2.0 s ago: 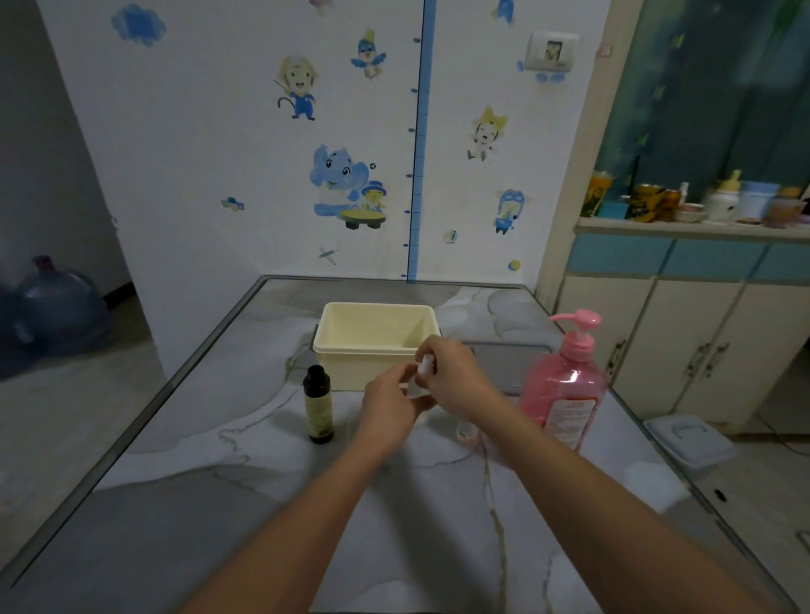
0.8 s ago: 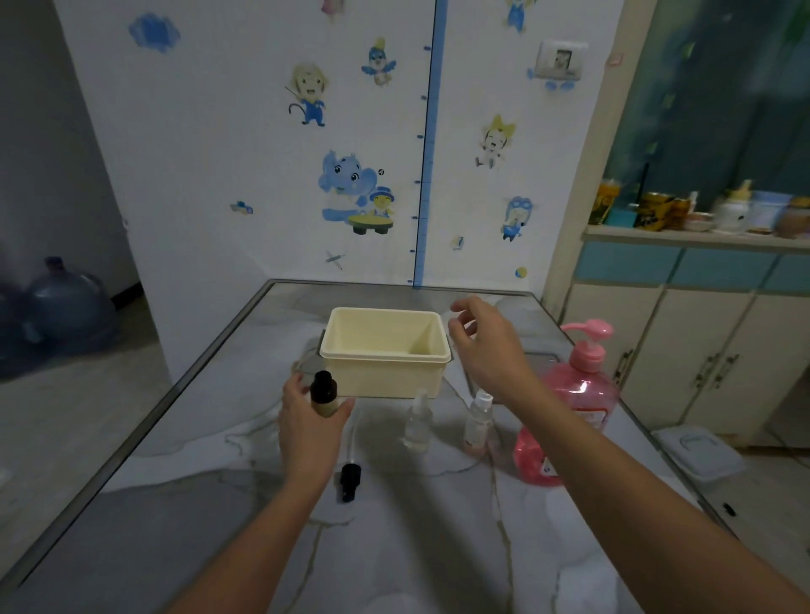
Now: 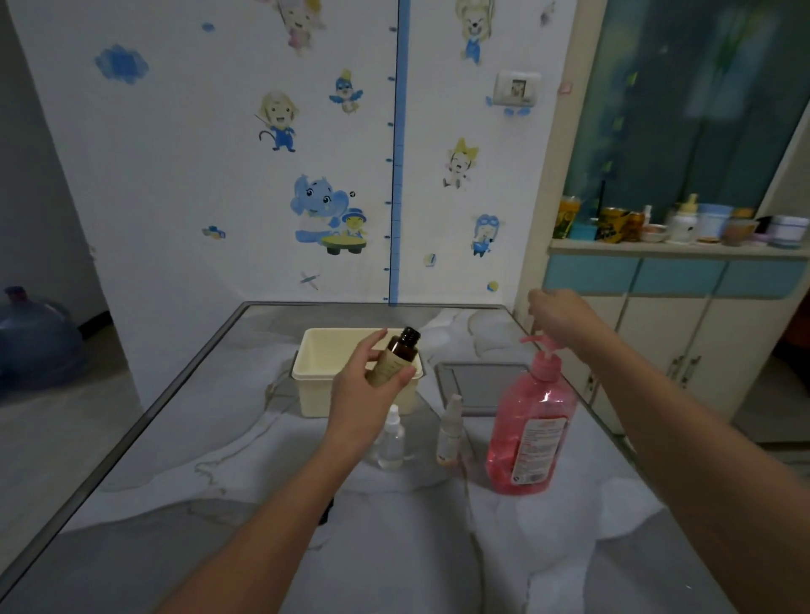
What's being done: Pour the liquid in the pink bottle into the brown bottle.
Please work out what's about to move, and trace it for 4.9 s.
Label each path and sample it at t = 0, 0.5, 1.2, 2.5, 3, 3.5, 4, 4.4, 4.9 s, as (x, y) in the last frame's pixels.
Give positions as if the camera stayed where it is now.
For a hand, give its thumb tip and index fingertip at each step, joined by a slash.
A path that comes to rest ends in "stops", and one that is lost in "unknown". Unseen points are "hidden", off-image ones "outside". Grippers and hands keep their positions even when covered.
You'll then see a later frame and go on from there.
brown bottle with yellowish label: (391, 363) (465, 371) (494, 361) (496, 363) stops
left hand: (411, 367)/(390, 329) (483, 377)/(475, 351) (514, 370)/(510, 344) (515, 373)/(512, 346) stops
right hand: (535, 294)/(532, 318) (540, 348)/(525, 350) (537, 356)/(536, 364) (535, 370)/(537, 364) (538, 353)/(534, 351) (539, 354)/(537, 355) (536, 369)/(536, 363) (532, 376)/(528, 358) (536, 371)/(529, 361)

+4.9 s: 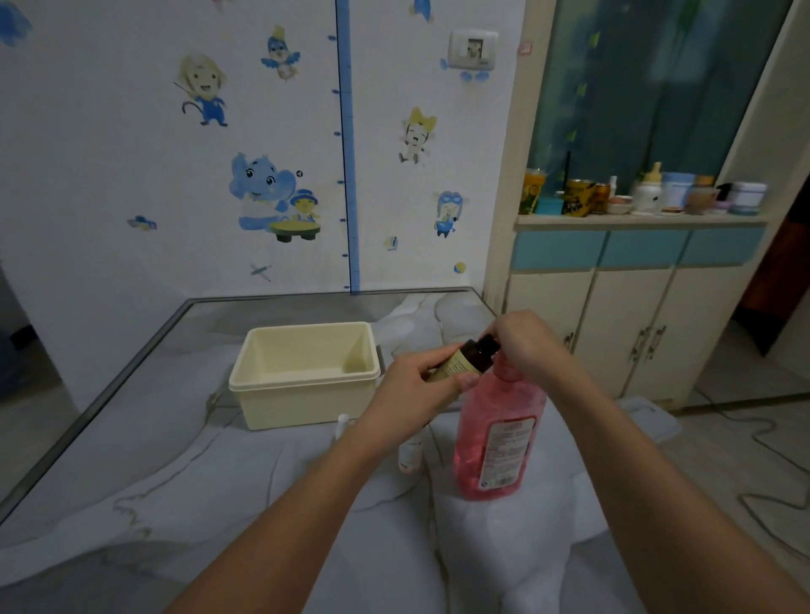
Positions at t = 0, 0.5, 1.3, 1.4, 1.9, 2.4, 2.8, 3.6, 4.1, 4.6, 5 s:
right hand: (499, 366)/(493, 354) (497, 351)/(489, 340) (496, 370)/(486, 357) (497, 372)/(489, 360) (494, 374)/(484, 355) (497, 362)/(490, 350) (499, 357)/(490, 346) (502, 360)/(501, 348) (502, 346)/(496, 337) (496, 354)/(495, 344) (493, 366)/(491, 351)

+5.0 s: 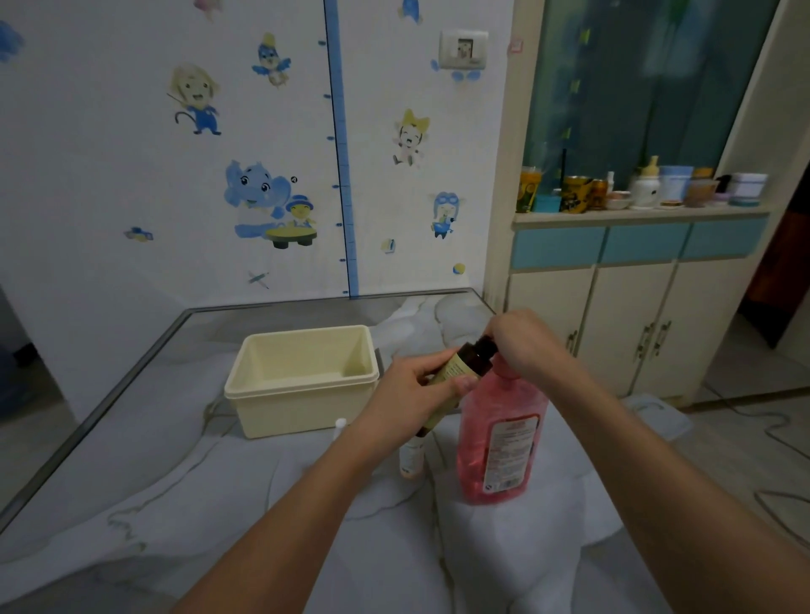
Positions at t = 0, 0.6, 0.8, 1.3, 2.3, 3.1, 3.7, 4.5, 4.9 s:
right hand: (492, 365)/(490, 349) (494, 361)/(481, 357) (499, 352)/(490, 346) (501, 363)/(495, 353) (496, 357)/(490, 351) (498, 353)/(492, 351) (497, 349)/(490, 344) (497, 350)/(490, 343) (500, 355)/(489, 349)

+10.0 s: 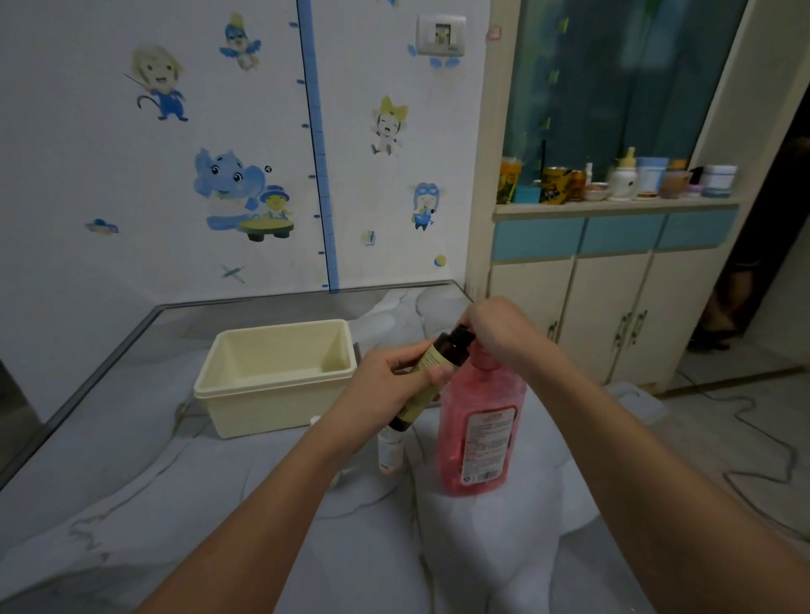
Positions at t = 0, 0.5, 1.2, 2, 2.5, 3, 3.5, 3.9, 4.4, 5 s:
right hand: (472, 353)/(468, 345) (473, 332)/(467, 328) (475, 352)/(471, 345) (470, 350)/(468, 342) (462, 356)/(463, 343) (462, 347)/(463, 347) (466, 339)/(464, 331) (467, 344)/(470, 345) (461, 349)/(464, 349) (470, 356)/(471, 349)

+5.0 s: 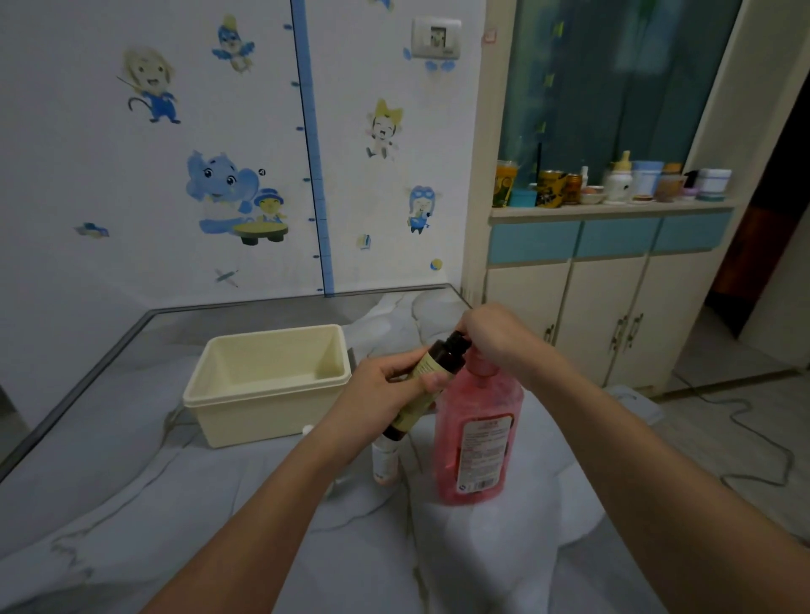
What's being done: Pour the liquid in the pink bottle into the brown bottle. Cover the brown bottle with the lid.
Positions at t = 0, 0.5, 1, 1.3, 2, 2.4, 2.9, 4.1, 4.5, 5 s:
brown bottle with yellowish label: (424, 384) (424, 384) (425, 383) (426, 375) (422, 380) (395, 389) (281, 366) (184, 400) (179, 409) (200, 440)
black spray lid with tube: hidden hidden hidden hidden hidden hidden (202, 583) (213, 433) (220, 352) (158, 216)
left hand: (444, 374)/(450, 341) (444, 376)/(449, 345) (444, 378)/(449, 343) (446, 368)/(451, 338) (438, 373)/(442, 342) (411, 379)/(398, 348) (304, 349)/(274, 326) (208, 378)/(175, 355) (201, 389)/(173, 362) (229, 423)/(192, 396)
right hand: (467, 361)/(467, 354) (465, 360)/(463, 350) (461, 358)/(461, 347) (476, 335)/(472, 342) (464, 324)/(454, 337) (465, 304)/(454, 327) (345, 394)/(346, 403) (207, 431)/(231, 434) (233, 342)/(247, 325) (190, 210)/(200, 175)

